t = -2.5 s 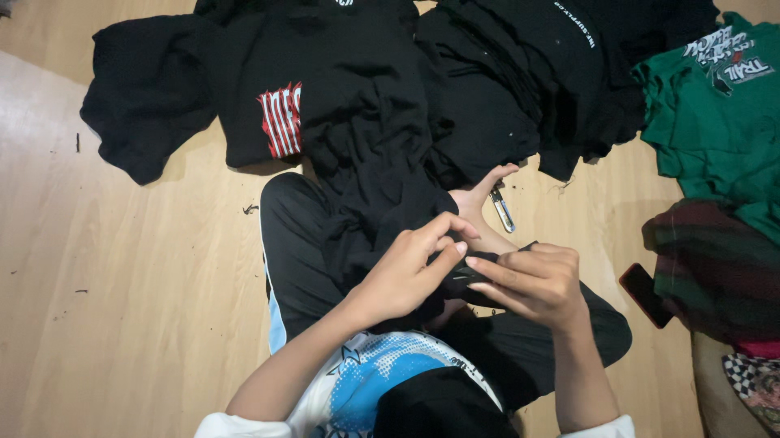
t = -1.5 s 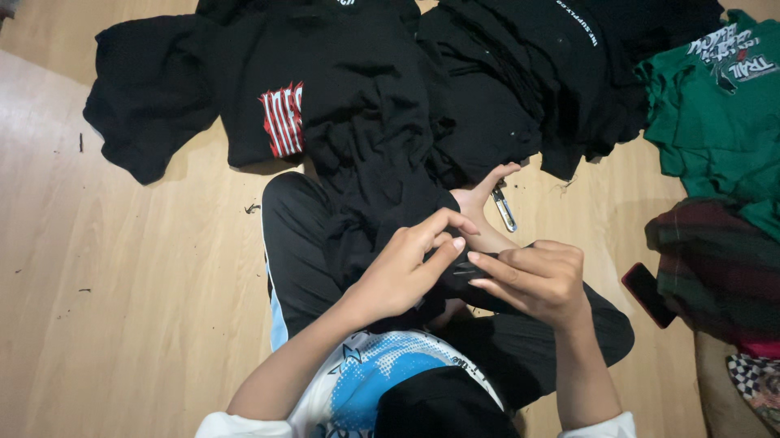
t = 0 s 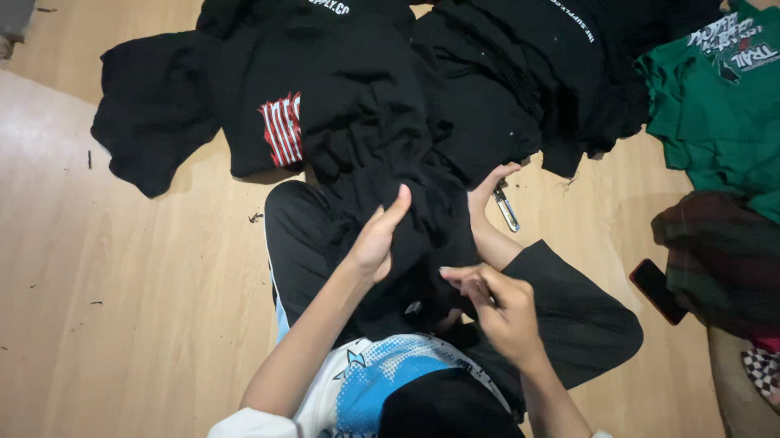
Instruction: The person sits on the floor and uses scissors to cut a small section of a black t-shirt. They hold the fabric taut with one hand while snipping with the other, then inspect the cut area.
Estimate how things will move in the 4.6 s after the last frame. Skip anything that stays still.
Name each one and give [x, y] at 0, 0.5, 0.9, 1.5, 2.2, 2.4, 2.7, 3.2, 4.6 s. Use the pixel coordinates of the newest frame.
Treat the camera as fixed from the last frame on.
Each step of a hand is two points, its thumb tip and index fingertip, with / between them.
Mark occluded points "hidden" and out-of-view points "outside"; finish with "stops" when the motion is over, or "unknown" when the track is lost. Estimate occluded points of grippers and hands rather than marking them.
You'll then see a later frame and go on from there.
black t-shirt: [396, 209] [409, 203] [412, 202] [411, 199] [421, 195] [417, 188] [423, 187] [411, 189] [404, 191]
black thread snips: [485, 292] [507, 232] [519, 233] [523, 215] [481, 236] [498, 206] [529, 175] [474, 232] [469, 209]
left hand: [407, 196]/[430, 189] [419, 218]/[401, 190] [423, 219]/[411, 197] [430, 257]/[403, 236] [433, 211]/[420, 182] [414, 213]/[404, 180] [411, 243]/[409, 204] [407, 232]/[407, 200] [382, 223]/[377, 198]
right hand: [467, 286]/[451, 284] [491, 229]/[477, 243] [504, 218]/[490, 212] [499, 220]/[492, 208] [451, 237]/[478, 221] [484, 204]/[489, 196] [527, 182]/[528, 169] [437, 245]/[446, 217] [448, 209]/[447, 205]

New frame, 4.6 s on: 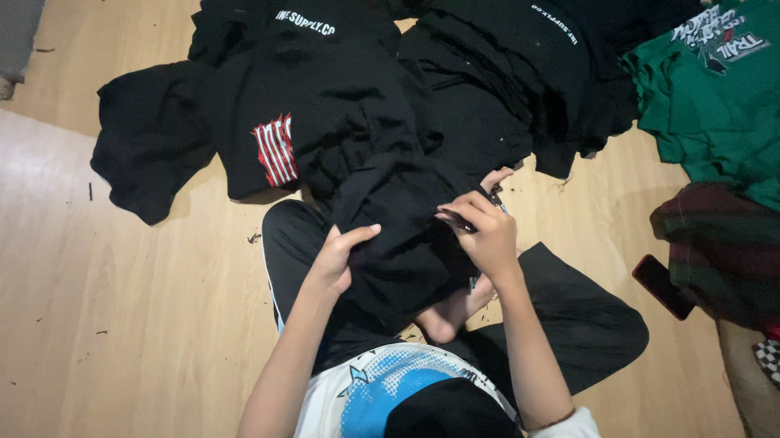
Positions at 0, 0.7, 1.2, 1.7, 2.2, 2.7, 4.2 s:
black thread snips: [461, 221] [510, 304] [459, 238] [480, 305] [459, 238] [478, 225] [476, 247]
left hand: [377, 238]/[372, 214] [368, 232]/[364, 211] [374, 233]/[369, 212] [373, 229]/[367, 206] [377, 223]/[365, 198] [421, 253]/[407, 219] [436, 269]/[385, 223]
right hand: [440, 222]/[438, 218] [505, 342]/[500, 344] [434, 242]/[432, 231] [457, 344]/[456, 342] [438, 240]/[438, 234] [455, 231]/[461, 249] [440, 258]/[450, 229]

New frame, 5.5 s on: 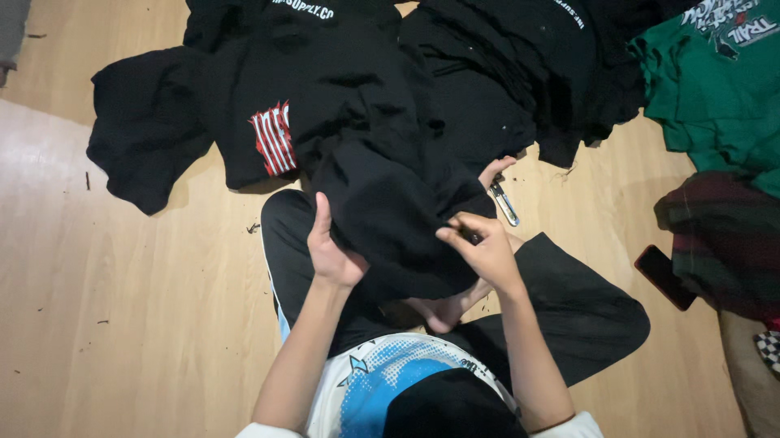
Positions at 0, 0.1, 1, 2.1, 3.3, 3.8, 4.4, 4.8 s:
black thread snips: [470, 235] [476, 225] [450, 237] [465, 229] [467, 253] [471, 245] [508, 224] [495, 219]
left hand: [317, 203]/[364, 186] [311, 215]/[362, 193] [396, 226]/[414, 219] [358, 224]/[374, 215] [385, 239]/[374, 208] [378, 273]/[370, 234] [390, 265]/[375, 229] [371, 263]/[378, 236]
right hand: [440, 241]/[449, 245] [448, 218]/[452, 231] [433, 255]/[426, 248] [434, 252]/[449, 205] [434, 265]/[433, 252] [455, 241]/[454, 244] [481, 214]/[481, 214] [472, 211]/[475, 202]

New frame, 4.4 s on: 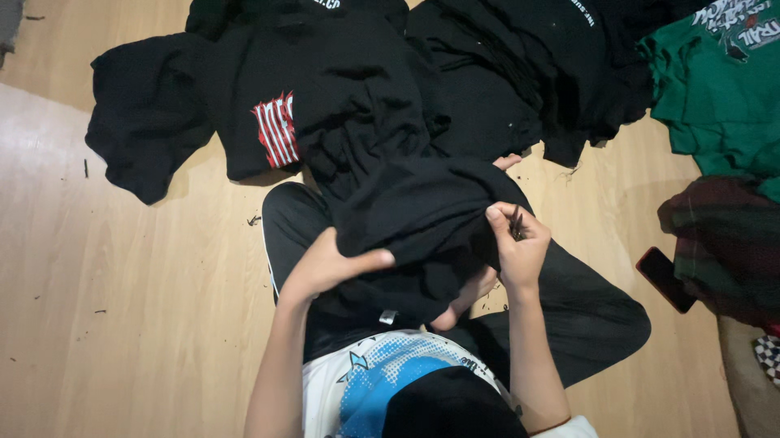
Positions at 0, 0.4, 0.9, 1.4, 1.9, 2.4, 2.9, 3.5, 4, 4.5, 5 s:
black thread snips: [517, 224] [504, 219] [469, 253] [525, 240] [469, 255] [496, 243] [484, 255] [472, 255] [449, 300] [479, 253] [535, 232]
left hand: [397, 263]/[381, 225] [375, 260]/[382, 232] [375, 237]/[395, 231] [359, 225]/[376, 214] [372, 249]/[377, 219] [371, 249]/[375, 218] [373, 241]/[378, 216] [398, 255]/[393, 225] [374, 256]/[387, 223] [386, 274]/[392, 226] [376, 272]/[383, 224]
right hand: [489, 214]/[490, 213] [481, 210]/[485, 201] [437, 261]/[442, 264] [499, 234]/[494, 225] [433, 267]/[432, 245] [473, 238]/[468, 240] [459, 267]/[455, 230] [456, 240]/[449, 234] [435, 298]/[421, 287] [445, 254]/[449, 250] [529, 225]/[505, 245]

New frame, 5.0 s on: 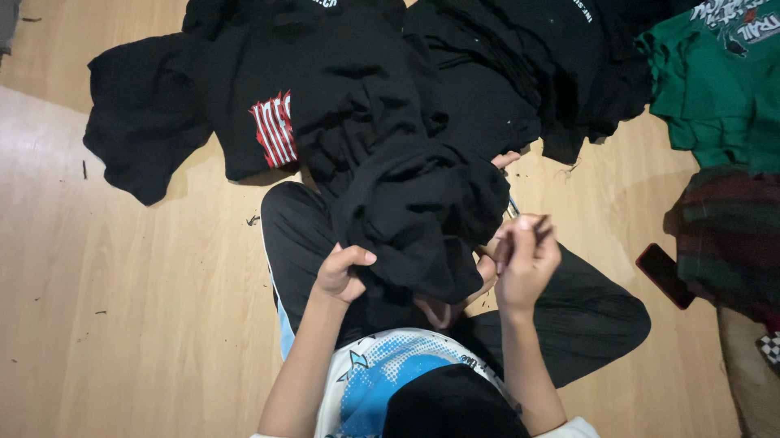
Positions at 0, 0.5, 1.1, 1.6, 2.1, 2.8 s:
black thread snips: [531, 229] [505, 234] [544, 220] [576, 243] [475, 257] [525, 221]
left hand: [374, 271]/[381, 223] [377, 274]/[387, 224] [376, 273]/[385, 227] [357, 250]/[368, 217] [370, 260]/[370, 216] [391, 289]/[384, 231]
right hand: [525, 222]/[501, 242] [463, 231]/[472, 213] [529, 212]/[515, 219] [567, 226]/[547, 240] [432, 273]/[445, 233] [500, 218]/[497, 226]

